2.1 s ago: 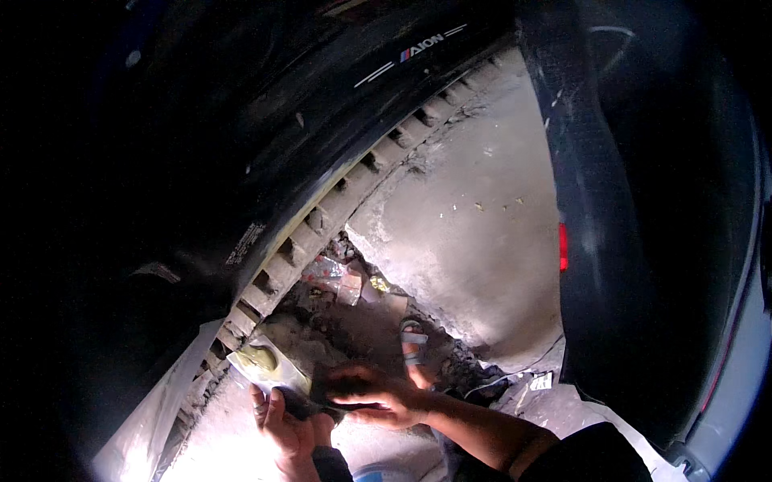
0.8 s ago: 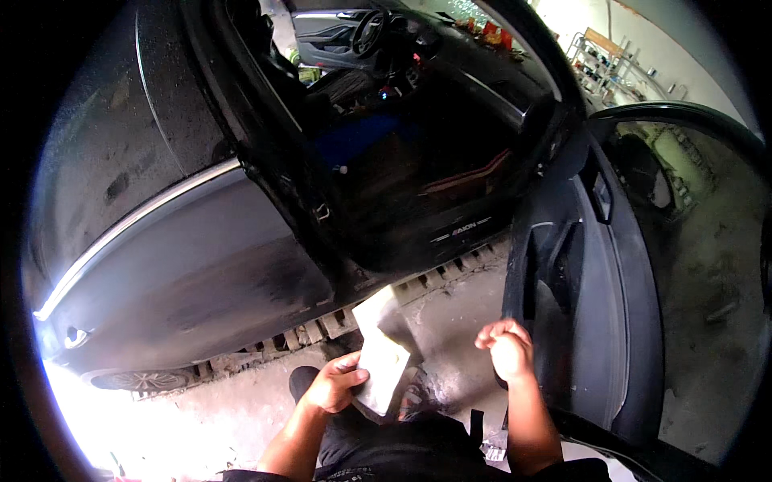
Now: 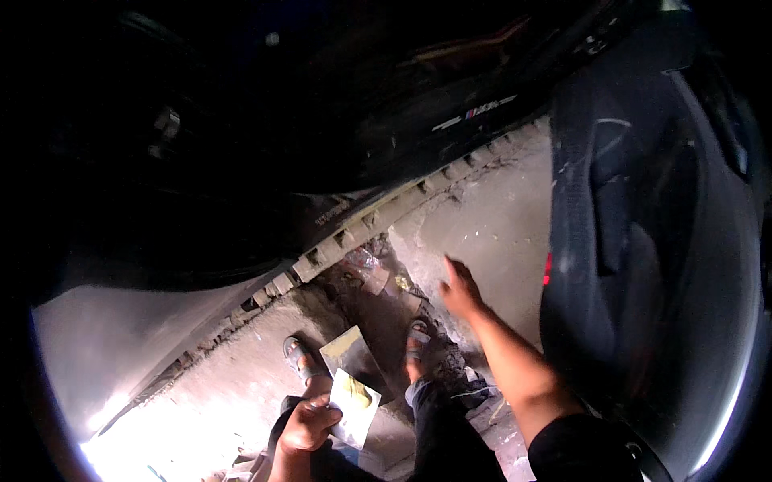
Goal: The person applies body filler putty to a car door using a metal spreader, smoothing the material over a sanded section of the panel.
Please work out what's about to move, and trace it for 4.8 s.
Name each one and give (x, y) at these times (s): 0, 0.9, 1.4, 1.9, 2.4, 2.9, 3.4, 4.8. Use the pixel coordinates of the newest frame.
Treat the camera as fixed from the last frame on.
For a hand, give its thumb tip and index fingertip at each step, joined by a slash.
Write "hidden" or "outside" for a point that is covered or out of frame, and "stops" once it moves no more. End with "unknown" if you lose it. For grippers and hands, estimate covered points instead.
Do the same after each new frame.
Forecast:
metal plate with yellow putty: (353, 407) (348, 390) (345, 391) (342, 391) (341, 417) outside hidden hidden
rectangular metal spreader: (351, 359) (347, 350) (346, 351) (344, 350) (338, 356) outside hidden hidden
black front car door: (675, 241) (675, 241) (675, 241) (675, 241) (675, 241) (675, 241) (694, 294) (567, 49)
left hand: (336, 416)/(348, 400) (329, 392)/(336, 377) (328, 395)/(328, 376) (325, 395)/(322, 374) (318, 425)/(327, 404) outside unknown
right hand: (444, 284)/(448, 255) (343, 240)/(344, 214) (392, 220)/(371, 200) (353, 243)/(350, 214) (445, 358)/(446, 359) outside unknown

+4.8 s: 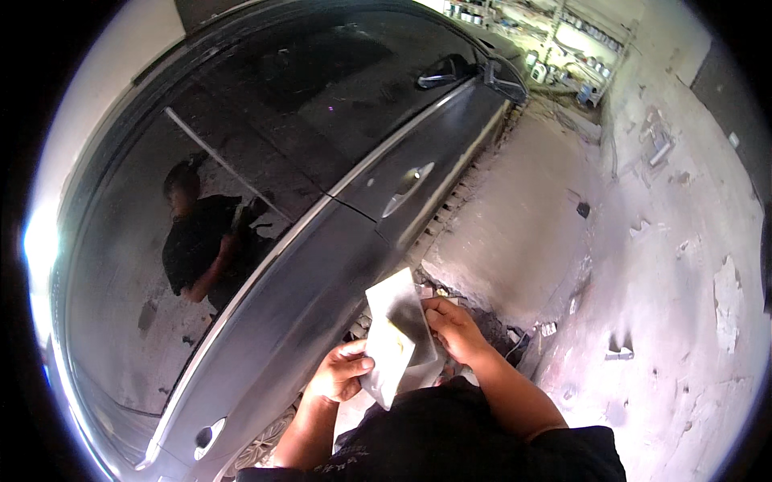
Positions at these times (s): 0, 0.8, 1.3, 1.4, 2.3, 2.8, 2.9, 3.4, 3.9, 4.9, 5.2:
metal plate with yellow putty: (386, 360) (504, 256) (526, 253) (551, 231) (482, 193) (436, 171) (426, 186) (443, 247) (458, 253) (450, 235) (449, 240)
rectangular metal spreader: (404, 313) (534, 310) (561, 278) (559, 268) (534, 178) (536, 209) (538, 221) (536, 222) (534, 234) (468, 206) (453, 204)
left hand: (371, 363)/(385, 345) (502, 280)/(492, 244) (511, 278)/(519, 260) (508, 269)/(520, 257) (471, 203)/(474, 184) (428, 187)/(423, 168) (418, 198)/(415, 180) (438, 251)/(438, 238) (454, 255)/(455, 249) (449, 236)/(447, 232) (448, 239)/(443, 236)
right hand: (427, 315)/(417, 307) (544, 314)/(549, 302) (558, 261)/(564, 244) (566, 241)/(571, 218) (539, 209)/(528, 183) (535, 231)/(531, 207) (535, 241)/(535, 218) (533, 232)/(534, 220) (532, 239)/(533, 232) (471, 213)/(467, 204) (454, 212)/(451, 204)

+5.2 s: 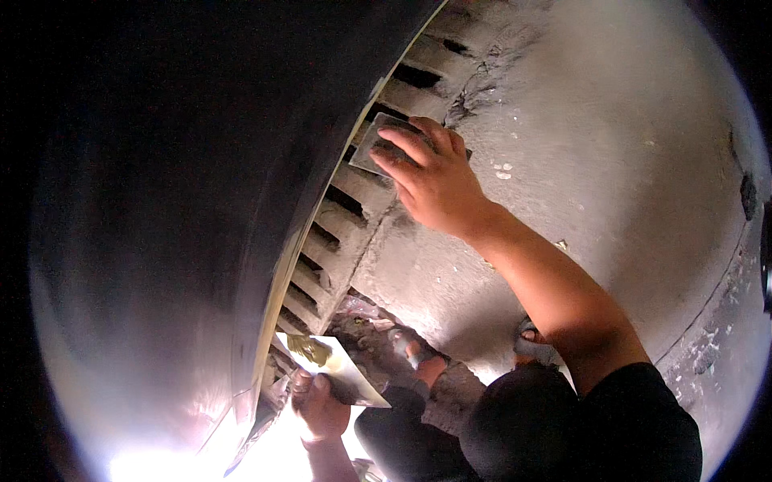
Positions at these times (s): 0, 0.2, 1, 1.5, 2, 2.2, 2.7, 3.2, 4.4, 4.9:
metal plate with yellow putty: (333, 370) (328, 368) (322, 359) (327, 355) (334, 353) stops
rectangular metal spreader: (396, 148) (384, 151) (373, 160) (386, 144) (395, 131) (390, 115) (390, 125) (384, 145) (373, 156) (393, 111)
left hand: (318, 380)/(314, 350) (312, 377)/(307, 355) (305, 366)/(298, 345) (312, 362)/(306, 341) (320, 362)/(313, 336) (322, 363)/(314, 334) (325, 359)/(317, 331) (320, 362)/(315, 336) (321, 364)/(313, 340) (324, 359)/(317, 333)
right hand: (401, 181)/(380, 156) (389, 179)/(365, 162) (375, 183)/(347, 169) (389, 170)/(359, 156) (402, 162)/(373, 143) (395, 147)/(368, 127) (391, 156)/(368, 137) (385, 172)/(361, 158) (374, 182)/(349, 166) (396, 146)/(372, 123)

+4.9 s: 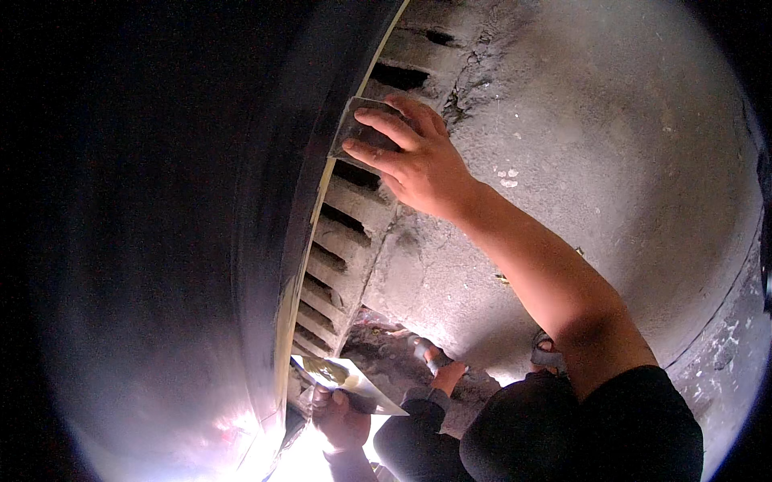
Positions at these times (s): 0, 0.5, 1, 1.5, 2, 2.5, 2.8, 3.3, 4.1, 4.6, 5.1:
metal plate with yellow putty: (346, 384) (347, 381) (344, 379) (345, 380) (327, 330) (313, 367) (310, 372) (308, 379) (312, 372) stops
rectangular metal spreader: (374, 130) (380, 115) (391, 98) (409, 101) (424, 302) (398, 79) (375, 124) (348, 204) (357, 186) (353, 177) (369, 166)
left hand: (336, 396)/(326, 372) (334, 391)/(325, 367) (332, 390)/(325, 367) (332, 388)/(324, 362) (333, 344)/(313, 321) (314, 386)/(293, 363) (303, 390)/(284, 361) (303, 398)/(289, 367) (304, 392)/(288, 359) (301, 393)/(285, 359) (309, 392)/(290, 352)
right hand: (384, 168)/(352, 149) (395, 147)/(357, 130) (398, 128)/(363, 114) (420, 130)/(390, 114) (442, 329)/(415, 321) (396, 116)/(376, 76) (370, 160)/(348, 125) (343, 238)/(319, 213) (358, 220)/(331, 200) (360, 204)/(336, 178) (373, 197)/(344, 179)

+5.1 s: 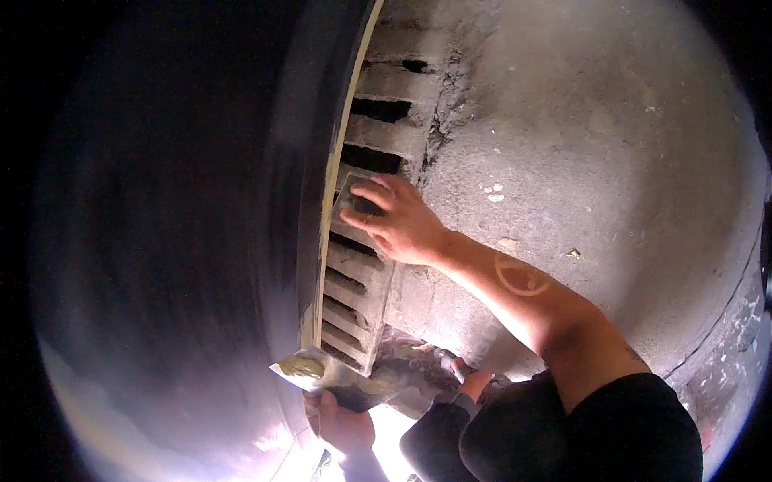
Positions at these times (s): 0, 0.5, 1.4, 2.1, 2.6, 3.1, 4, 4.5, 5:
metal plate with yellow putty: (329, 380) (334, 369) (413, 351) (386, 405) (368, 424) (364, 423) (364, 437) outside outside
rectangular metal spreader: (364, 201) (377, 202) (474, 267) (378, 364) (364, 388) (363, 392) (358, 402) outside outside
left hand: (327, 399)/(310, 366) (333, 387)/(313, 363) (407, 365)/(402, 322) (378, 413)/(373, 386) (363, 432)/(353, 413) (357, 430)/(349, 410) (356, 442)/(353, 422) outside outside
right hand: (372, 228)/(343, 216) (381, 236)/(356, 209) (488, 249)/(439, 238) (340, 113)/(349, 139) (324, 223)/(330, 237) (323, 254)/(342, 239) (364, 313)/(375, 298) (379, 459)/(373, 443) outside

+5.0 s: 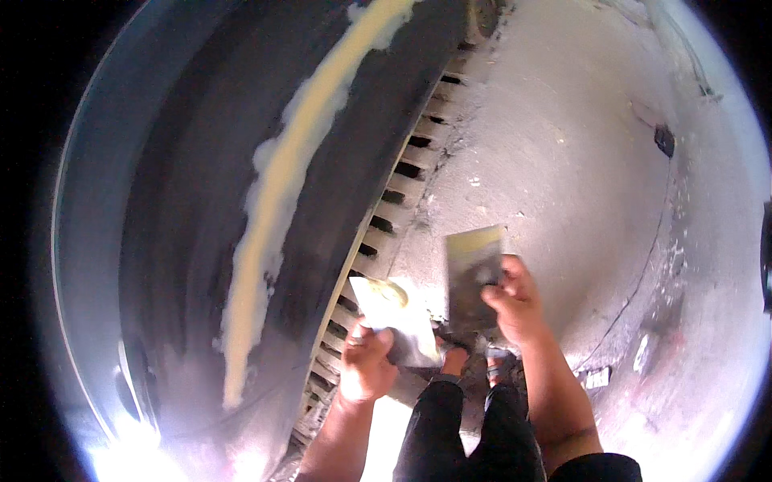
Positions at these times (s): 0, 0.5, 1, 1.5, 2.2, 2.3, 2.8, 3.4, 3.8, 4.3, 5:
metal plate with yellow putty: (396, 321) (391, 359) (398, 448) outside outside outside outside outside outside (316, 432) (369, 303)
rectangular metal spreader: (474, 278) (491, 369) (350, 466) outside hidden hidden outside outside outside (363, 442) (393, 338)
left hand: (389, 332)/(397, 307) (402, 396)/(369, 342) (350, 465)/(339, 457) outside outside outside outside outside/(254, 481) outside/(273, 478) (318, 444)/(309, 427) (256, 339)/(210, 347)
right hand: (486, 291)/(486, 262) (507, 365)/(515, 341) (435, 449)/(422, 414) outside unknown

